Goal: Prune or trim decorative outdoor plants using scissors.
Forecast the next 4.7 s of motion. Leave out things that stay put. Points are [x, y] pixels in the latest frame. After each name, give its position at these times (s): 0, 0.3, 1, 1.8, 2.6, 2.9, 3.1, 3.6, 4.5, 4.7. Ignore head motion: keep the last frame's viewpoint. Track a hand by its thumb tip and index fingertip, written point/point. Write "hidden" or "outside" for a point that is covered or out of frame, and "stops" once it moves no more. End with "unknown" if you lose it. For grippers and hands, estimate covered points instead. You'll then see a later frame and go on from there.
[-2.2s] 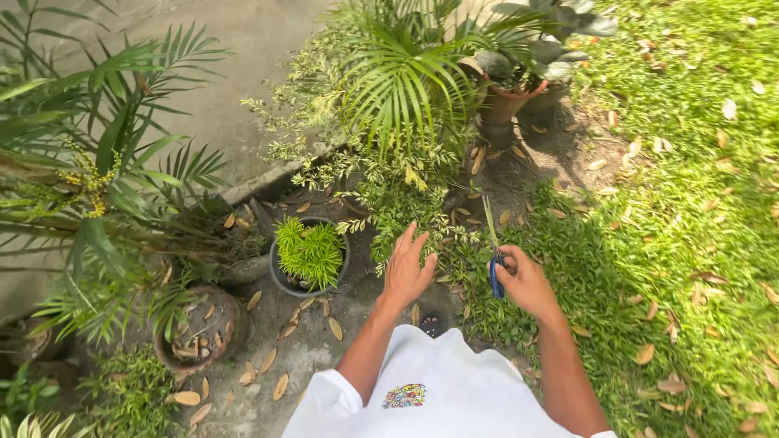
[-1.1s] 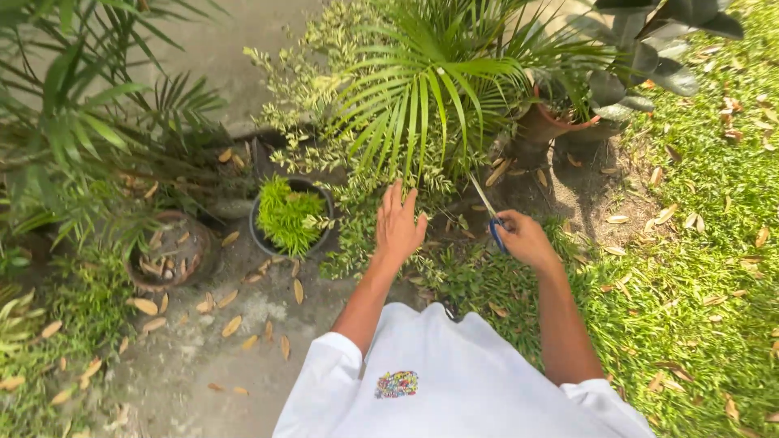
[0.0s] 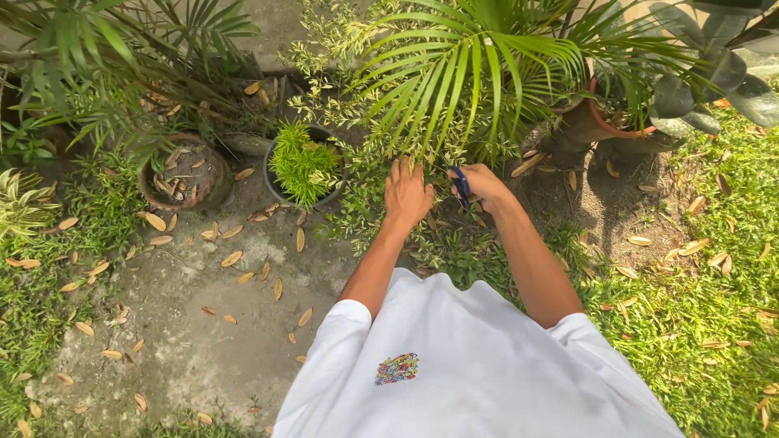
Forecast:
blue-handled scissors: [459, 178] [449, 174] [452, 174] [454, 172] [451, 164] [452, 165] [457, 176] [442, 182] [359, 115] [344, 107]
left hand: [427, 188]/[415, 165] [420, 186]/[410, 161] [410, 185]/[401, 160] [408, 188]/[399, 163] [403, 186]/[394, 163] [401, 188]/[393, 163] [402, 189]/[394, 164] [389, 180]/[383, 159] [330, 123]/[322, 103] [313, 93]/[297, 76]
right hand: [449, 169]/[450, 180] [446, 164]/[442, 172] [450, 166]/[446, 171] [443, 156]/[443, 168] [446, 145]/[446, 150] [447, 147]/[444, 153] [447, 161]/[446, 171] [436, 177]/[434, 181] [357, 117]/[359, 119] [344, 112]/[344, 114]

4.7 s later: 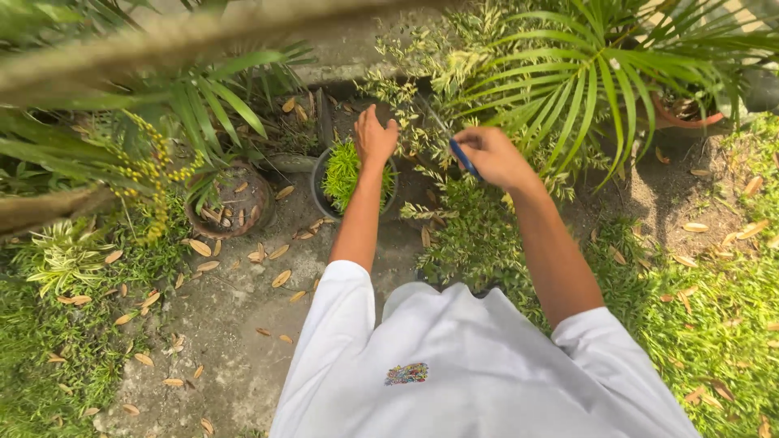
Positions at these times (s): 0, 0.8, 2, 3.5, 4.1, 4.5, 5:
blue-handled scissors: [452, 142] [461, 196] [467, 190] [491, 210] [498, 212] [509, 222] [558, 251]
left hand: [392, 120]/[371, 103] [382, 97]/[383, 96] [380, 121]/[379, 112] [368, 101]/[364, 105] [366, 107]/[360, 111] [363, 81]/[357, 85] [362, 97]/[359, 103]
right hand: [454, 148]/[449, 149] [465, 200]/[457, 196] [473, 194]/[462, 196] [496, 215]/[481, 214] [502, 217]/[487, 215] [512, 230]/[497, 226] [561, 260]/[544, 252]

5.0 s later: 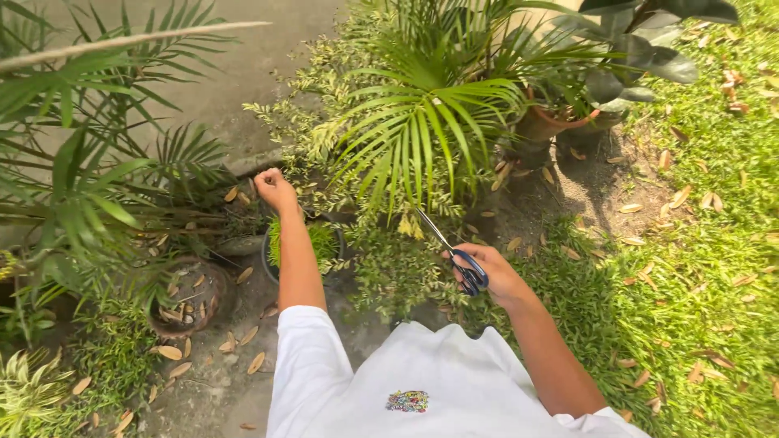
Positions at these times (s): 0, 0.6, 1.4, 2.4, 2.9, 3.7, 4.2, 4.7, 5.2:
blue-handled scissors: [452, 251] [489, 251] [508, 234] [601, 232] [668, 238] [764, 148] outside outside outside
left hand: [272, 165]/[271, 171] [306, 197]/[306, 203] [358, 208]/[348, 201] [409, 193]/[401, 180] [606, 212]/[618, 205] [728, 117]/[725, 102] outside/[778, 69] outside outside
right hand: [454, 258]/[443, 255] [492, 257]/[480, 256] [513, 241]/[497, 240] [602, 243]/[586, 230] [669, 251]/[653, 236] [763, 160]/[756, 148] outside outside outside

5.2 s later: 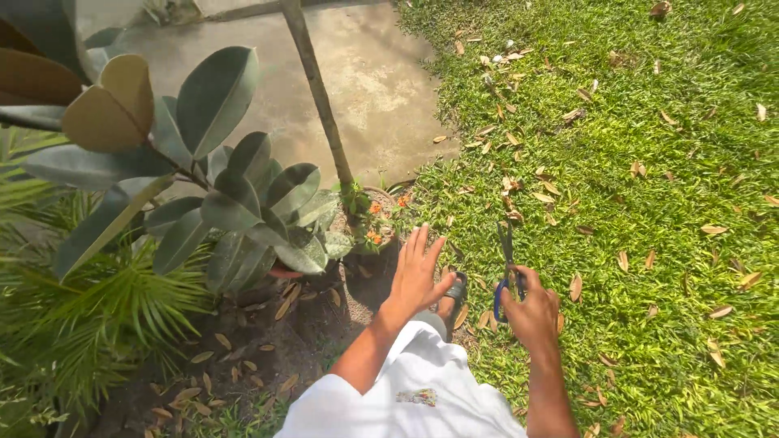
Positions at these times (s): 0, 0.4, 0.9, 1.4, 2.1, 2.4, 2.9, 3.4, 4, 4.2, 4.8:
blue-handled scissors: [508, 268] [537, 175] [563, 113] [661, 48] [744, 16] outside outside outside outside outside outside
left hand: [453, 276]/[441, 236] [498, 188]/[487, 151] [534, 126]/[519, 94] [639, 48]/[621, 22] outside outside outside outside outside outside outside
right hand: [499, 289]/[513, 267] [529, 188]/[544, 174] [558, 127]/[568, 113] [661, 60]/[663, 46] [744, 26]/[750, 14] outside outside outside outside outside outside

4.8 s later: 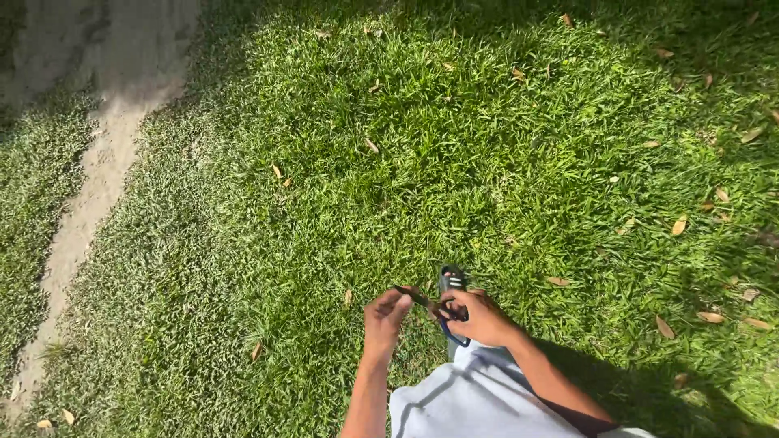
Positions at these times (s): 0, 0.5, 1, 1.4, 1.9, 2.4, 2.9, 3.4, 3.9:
blue-handled scissors: [435, 308] [418, 141] [398, 25] outside outside outside outside outside outside
left hand: [409, 299]/[413, 290] [397, 142]/[397, 133] [386, 19]/[389, 17] outside outside outside outside outside outside
right hand: [450, 326]/[442, 302] [425, 157]/[423, 137] [396, 34]/[400, 22] outside outside outside outside outside outside

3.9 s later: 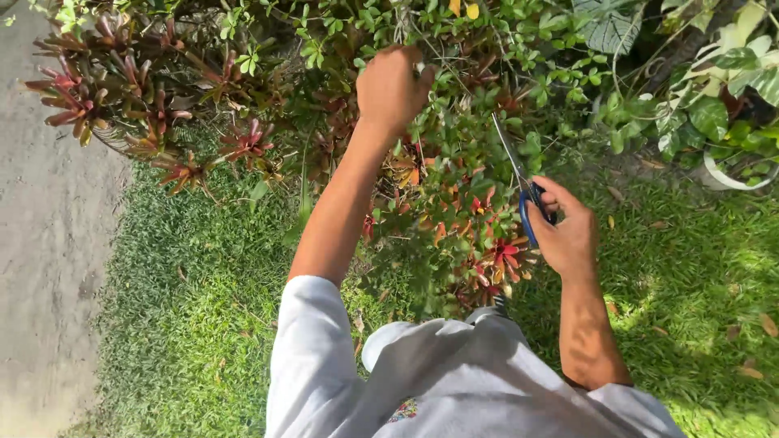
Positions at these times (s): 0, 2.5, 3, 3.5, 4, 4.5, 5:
blue-handled scissors: [522, 185] [539, 178] [525, 185] [537, 197] [573, 161] [554, 148] [552, 140]
right hand: [528, 206]/[537, 177] [557, 191]/[542, 166] [548, 200]/[535, 174] [556, 213]/[545, 185] [587, 175]/[580, 147] [577, 164]/[566, 135] [574, 155]/[561, 129]

